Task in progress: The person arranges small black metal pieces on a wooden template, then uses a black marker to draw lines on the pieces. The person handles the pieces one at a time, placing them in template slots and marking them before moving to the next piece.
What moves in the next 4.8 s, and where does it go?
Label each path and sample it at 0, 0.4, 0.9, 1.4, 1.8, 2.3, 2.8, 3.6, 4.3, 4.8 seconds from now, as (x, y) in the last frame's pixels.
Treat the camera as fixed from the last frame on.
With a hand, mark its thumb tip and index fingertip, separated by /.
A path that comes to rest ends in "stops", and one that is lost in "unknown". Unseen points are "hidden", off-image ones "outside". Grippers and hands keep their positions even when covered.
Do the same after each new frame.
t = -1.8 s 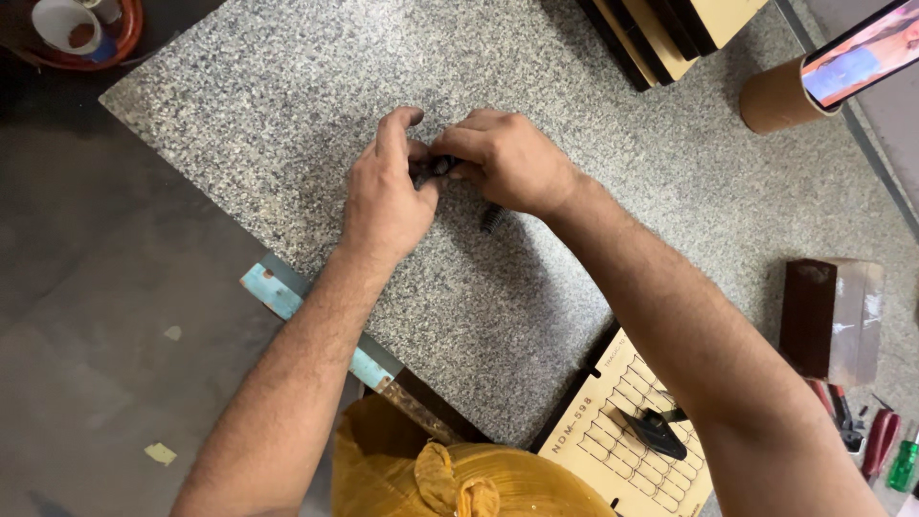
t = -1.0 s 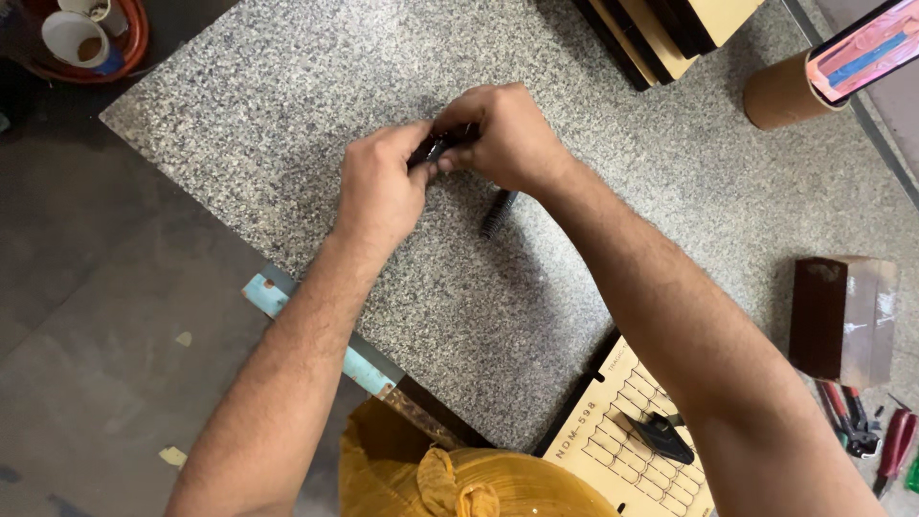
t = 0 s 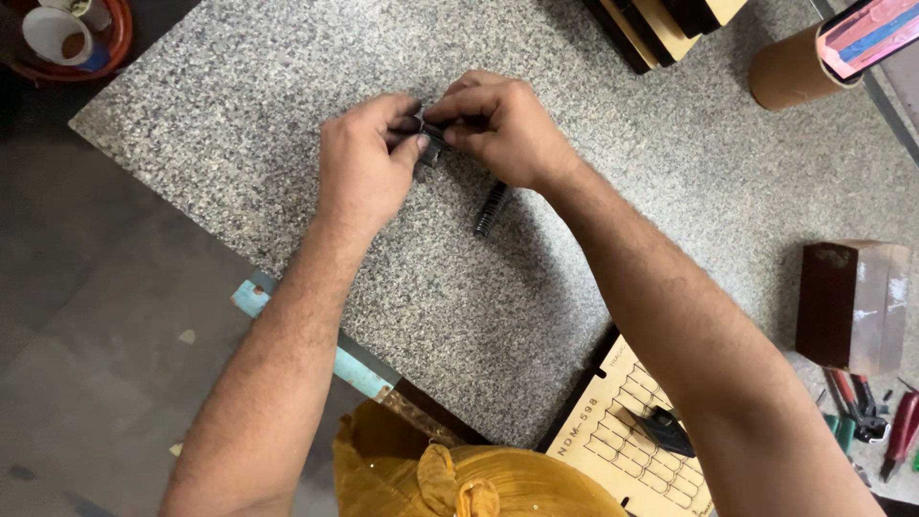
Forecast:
left hand: (422, 137)/(415, 100) (417, 136)/(411, 102) (424, 145)/(416, 110) (428, 149)/(424, 123) (424, 147)/(418, 113) (419, 144)/(418, 115) (421, 141)/(416, 115) (418, 139)/(412, 109) (424, 125)/(410, 110) (421, 105)/(407, 107)
right hand: (443, 137)/(428, 119) (456, 136)/(432, 112) (447, 146)/(429, 125) (443, 130)/(438, 116) (439, 125)/(442, 109) (451, 119)/(442, 109) (460, 116)/(449, 100) (461, 126)/(443, 114) (450, 124)/(450, 101) (462, 107)/(454, 97)

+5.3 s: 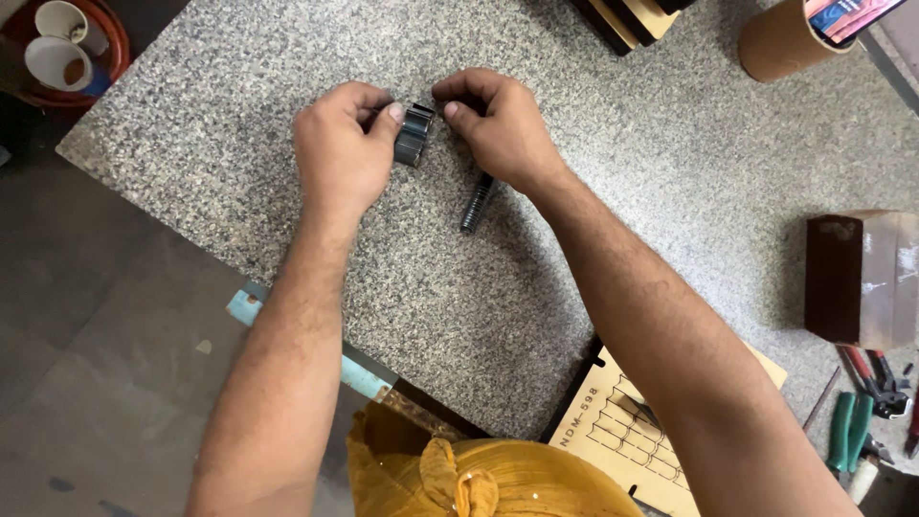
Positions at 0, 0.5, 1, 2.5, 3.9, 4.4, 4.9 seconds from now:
bunch of short curved black metal pieces: (414, 134) (418, 127) (430, 115) (422, 93) stops
slotted wooden template board: (640, 428) (640, 428) (640, 428) (674, 425) (651, 399) stops
V-shaped black metal strip: hidden (688, 391) (688, 391) (688, 391) (750, 304) stops
left hand: (396, 106)/(388, 100) (405, 157)/(395, 119) (439, 143)/(418, 105) (658, 445)/(669, 406) (743, 291)/(750, 282) (657, 444)/(665, 373) (640, 436)/(662, 388)
right hand: (447, 107)/(438, 94) (568, 159)/(568, 137) (739, 496)/(746, 469) outside (703, 490)/(704, 480) (705, 484)/(708, 472) (664, 447)/(682, 422)

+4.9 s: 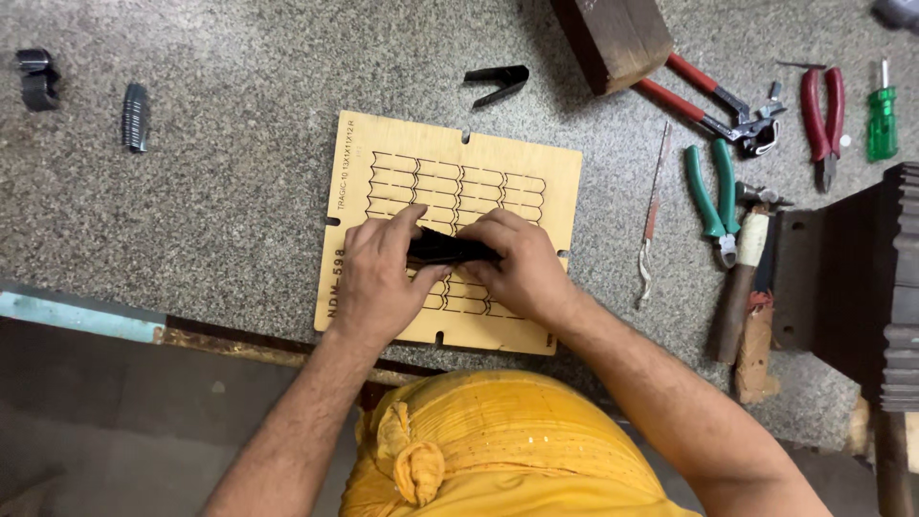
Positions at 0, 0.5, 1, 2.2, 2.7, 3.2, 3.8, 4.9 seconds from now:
slotted wooden template board: (451, 233) (451, 233) (451, 233) (504, 277) (527, 247) (532, 256) stops
thick stack of long V-shaped black metal strips: (448, 248) (416, 258) (226, 248) (221, 227) stops
V-shaped black metal strip: (500, 83) (500, 83) (500, 83) (500, 83) (500, 83) (509, 72) (512, 87) (507, 228)
left hand: (443, 274)/(421, 215) (409, 273)/(383, 220) (243, 265)/(184, 208) (334, 304)/(301, 260) (399, 269)/(387, 240) (490, 98)/(492, 46) (497, 85)/(504, 77) (494, 225)/(500, 206)
right hand: (463, 272)/(461, 237) (439, 272)/(431, 243) (263, 262)/(250, 231) (473, 329)/(505, 275) (557, 320)/(574, 289) (574, 322)/(583, 298) (582, 319)/(589, 300) (586, 277)/(604, 231)

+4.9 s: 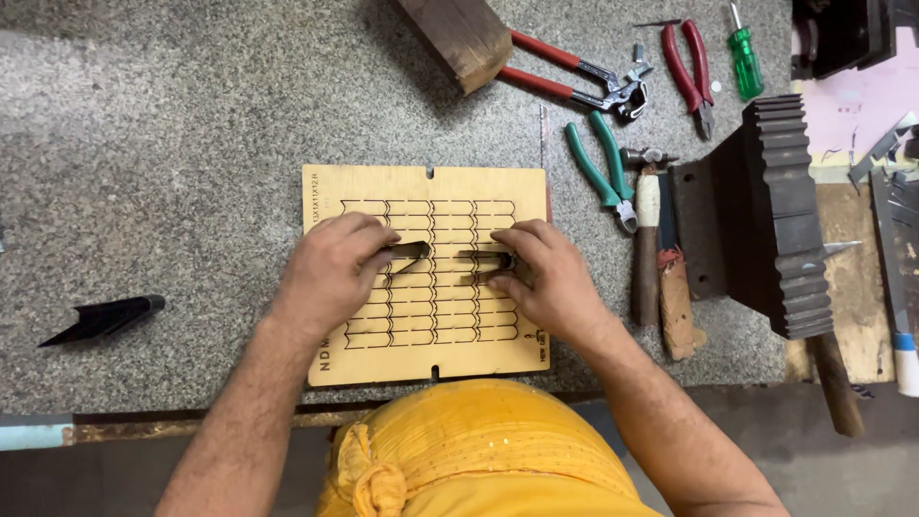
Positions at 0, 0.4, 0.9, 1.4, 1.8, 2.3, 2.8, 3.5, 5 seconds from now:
V-shaped black metal strip: (408, 256) (395, 249) (379, 240) stops
V-shaped black metal strip: hidden hidden hidden hidden hidden (420, 299) (410, 282) (417, 297) (395, 293)
U-shaped black metal strip: (488, 263) (490, 240) (493, 211) stops
U-shaped black metal strip: (488, 267) (490, 273) (493, 281) (492, 283) (501, 317) (514, 308) (514, 291) (514, 309) (521, 296)
left hand: (390, 258)/(391, 238) (405, 268)/(419, 257) (375, 234)/(385, 204) (467, 310)/(462, 279) (466, 326)/(471, 319) (420, 307)/(417, 296) (403, 312)/(381, 273) (416, 316)/(411, 287) (380, 319)/(358, 276)
right hand: (495, 285)/(500, 238) (460, 299)/(457, 244) (500, 225)/(500, 180) (491, 300)/(497, 265) (493, 331)/(495, 297) (517, 315)/(521, 279) (520, 313)/(527, 271) (526, 326)/(529, 291) (708, 344)/(738, 295)

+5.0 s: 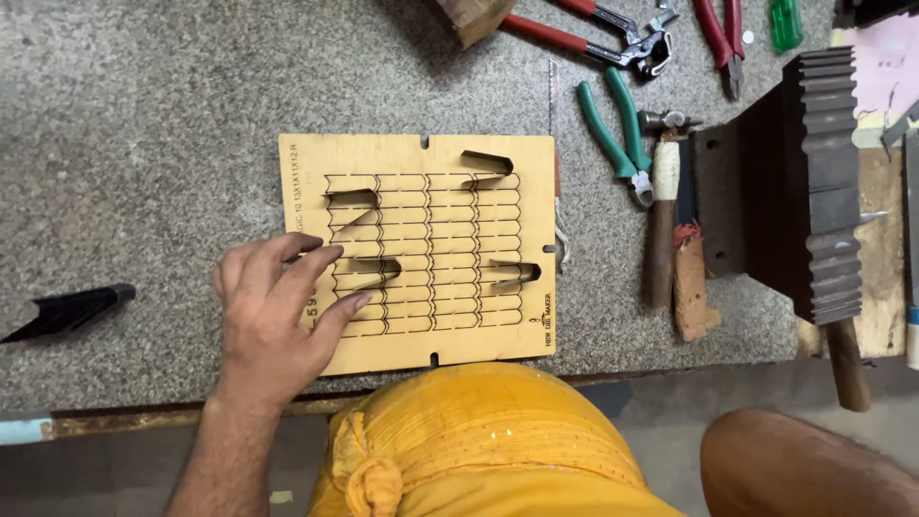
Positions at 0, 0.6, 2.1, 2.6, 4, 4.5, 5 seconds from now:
V-shaped black metal strip: (355, 204) (355, 204) (388, 146) (358, 41) stops
V-shaped black metal strip: (376, 270) (376, 270) (394, 167) (377, 88) (350, 83) stops
U-shaped black metal strip: (488, 168) (488, 168) (476, 125) (432, 64) stops
U-shaped black metal strip: (517, 274) (517, 274) (478, 160) (453, 106) (432, 113) stops
left hand: (361, 298)/(334, 252) (381, 306)/(357, 253) (400, 181)/(384, 120) (397, 118)/(353, 13) unknown
right hand: (719, 327)/(757, 274) (739, 337)/(774, 275) (460, 184)/(474, 111) (476, 125)/(497, 52) (468, 216)/(470, 198) (482, 219)/(484, 204) (509, 218)/(513, 205)

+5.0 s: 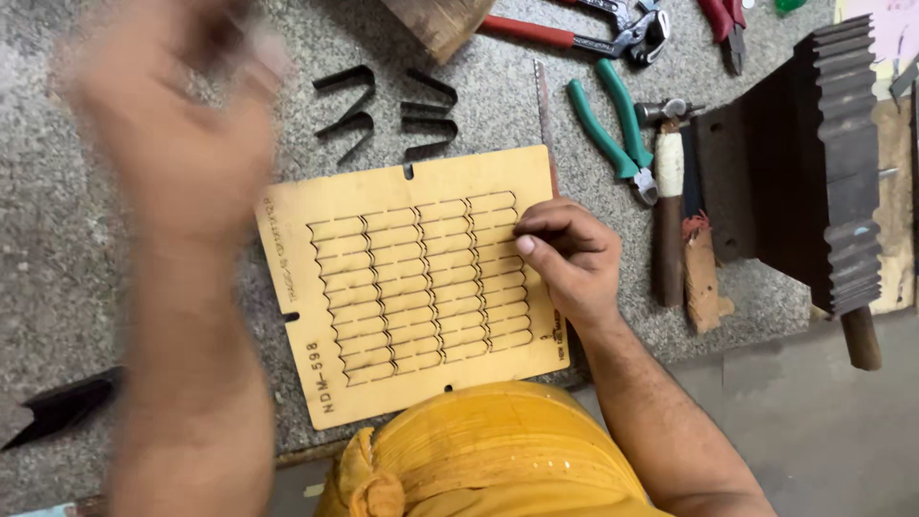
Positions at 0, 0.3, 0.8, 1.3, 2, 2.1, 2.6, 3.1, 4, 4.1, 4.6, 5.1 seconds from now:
U-shaped black metal strip: (431, 136) (431, 136) (439, 145) (477, 211) (487, 213) (485, 213) (486, 211) (488, 215) (486, 217) (483, 211) (482, 203) (486, 200)
thin reddish hacksaw blade: (546, 126) (546, 126) (546, 126) (546, 126) (546, 126) (546, 126) (546, 126) (546, 126) (535, 99) (533, 108) (608, 156) (555, 216)
left hand: (275, 53)/(241, 5) (369, 187)/(356, 157) (421, 162)/(421, 160) (468, 240)/(451, 179) (471, 232)/(461, 160) (469, 233)/(458, 161) (471, 230)/(460, 161) (474, 242)/(463, 164) (472, 244)/(458, 168) (475, 236)/(458, 157) (481, 235)/(466, 191) (488, 229)/(457, 174)
right hand: (523, 242)/(526, 230) (524, 252)/(525, 241) (526, 260)/(526, 248) (562, 250)/(564, 238) (558, 246)/(560, 234) (561, 243)/(563, 231) (586, 218)/(594, 205) (571, 189)/(579, 170) (549, 140)/(561, 133) (551, 128)/(562, 120) (605, 159)/(609, 154) (540, 227)/(548, 186)

